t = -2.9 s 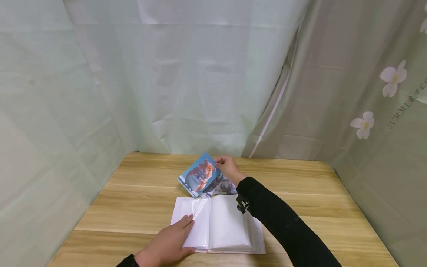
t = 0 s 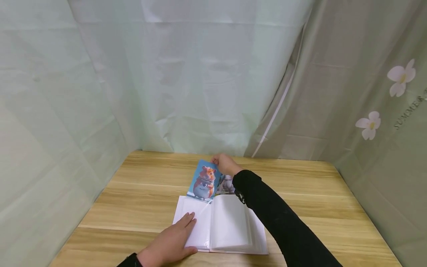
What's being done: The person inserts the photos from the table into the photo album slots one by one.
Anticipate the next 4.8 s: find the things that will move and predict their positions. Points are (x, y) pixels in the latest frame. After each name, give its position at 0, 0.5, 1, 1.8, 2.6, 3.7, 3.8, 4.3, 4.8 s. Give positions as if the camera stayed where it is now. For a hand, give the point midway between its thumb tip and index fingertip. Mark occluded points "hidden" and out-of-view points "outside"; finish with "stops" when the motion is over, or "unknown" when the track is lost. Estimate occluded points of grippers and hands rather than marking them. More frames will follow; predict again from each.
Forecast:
blue hamster photo: (204, 181) (201, 185) (200, 191) (199, 200) (199, 208) (198, 213) (198, 213) (198, 213) (198, 217)
right hand: (208, 165) (204, 168) (201, 172) (197, 181) (197, 188) (197, 192) stops

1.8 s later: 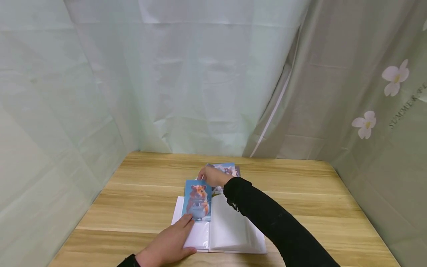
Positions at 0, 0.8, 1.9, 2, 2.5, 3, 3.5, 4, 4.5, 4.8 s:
blue hamster photo: (197, 200) (197, 208) (197, 213) (197, 213) (197, 213) (196, 217) (195, 218) stops
right hand: (196, 182) (196, 188) (196, 192) (196, 192) (195, 192) (194, 194) stops

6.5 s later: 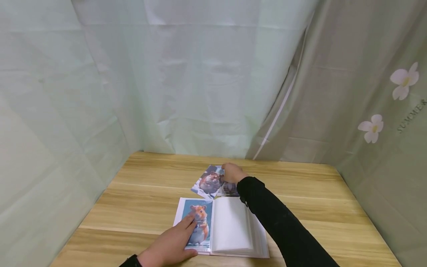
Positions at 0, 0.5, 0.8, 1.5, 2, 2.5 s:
gray snowy hamster photo: (210, 182) (210, 181) (210, 179) (225, 171) (237, 171) (240, 174)
right hand: (214, 175) (218, 171) (219, 170) (234, 162) (248, 163) (252, 166)

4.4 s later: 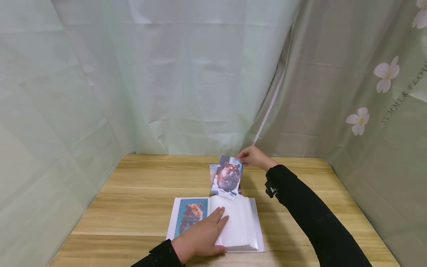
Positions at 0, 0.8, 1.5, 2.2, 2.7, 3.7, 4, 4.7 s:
gray snowy hamster photo: (227, 177) (226, 179) (224, 182) (224, 185) (224, 190) (225, 204) (226, 210) (226, 210)
right hand: (231, 161) (227, 160) (223, 163) (221, 166) (221, 170) (222, 184) (223, 188) (219, 188)

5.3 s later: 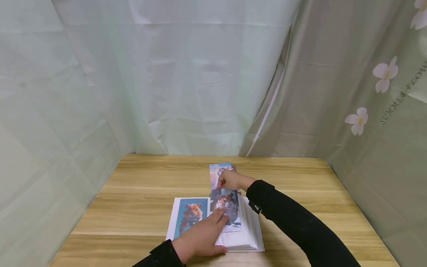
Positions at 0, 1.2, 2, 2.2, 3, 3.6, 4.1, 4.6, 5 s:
gray snowy hamster photo: (225, 210) (225, 216) (225, 218) (225, 219) (225, 217) (217, 210) hidden hidden hidden
right hand: (214, 188) (213, 195) (213, 197) (213, 197) (221, 188) (227, 183) (228, 181) (229, 181) (226, 173)

